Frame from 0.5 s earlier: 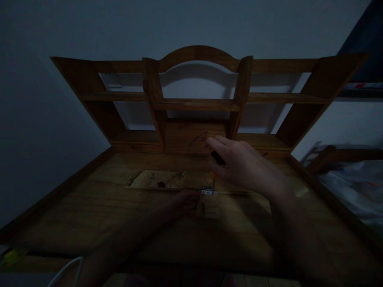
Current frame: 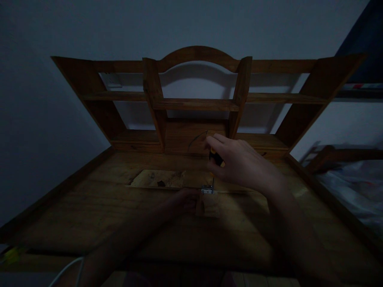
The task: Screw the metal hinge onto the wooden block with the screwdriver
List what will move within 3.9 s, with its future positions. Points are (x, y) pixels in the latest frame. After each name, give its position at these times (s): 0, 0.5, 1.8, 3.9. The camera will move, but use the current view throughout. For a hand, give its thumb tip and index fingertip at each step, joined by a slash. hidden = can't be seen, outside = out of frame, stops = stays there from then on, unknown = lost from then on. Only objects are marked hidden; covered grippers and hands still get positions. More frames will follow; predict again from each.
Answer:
right hand: (212, 159)/(209, 154) (212, 161)/(211, 155) (213, 162)/(201, 146) (208, 164)/(198, 152)

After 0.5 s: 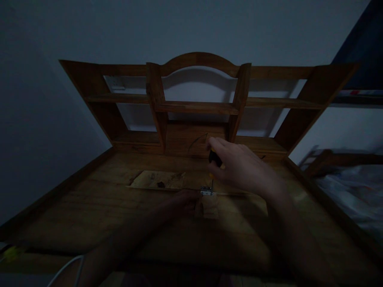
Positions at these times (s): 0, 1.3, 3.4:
right hand: (211, 163)/(210, 156) (212, 163)/(201, 148) (208, 166)/(198, 153)

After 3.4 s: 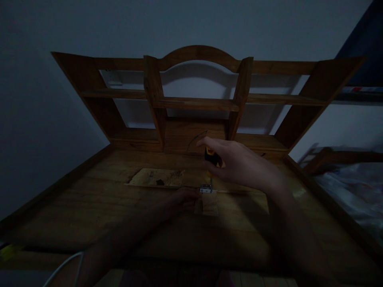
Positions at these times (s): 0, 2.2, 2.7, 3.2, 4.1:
yellow and black screwdriver: (210, 164) (225, 161) (219, 163) (217, 163) (215, 162)
right hand: (208, 164)/(198, 151) (227, 155)/(216, 141) (218, 160)/(210, 151) (216, 160)/(208, 152) (214, 158)/(207, 147)

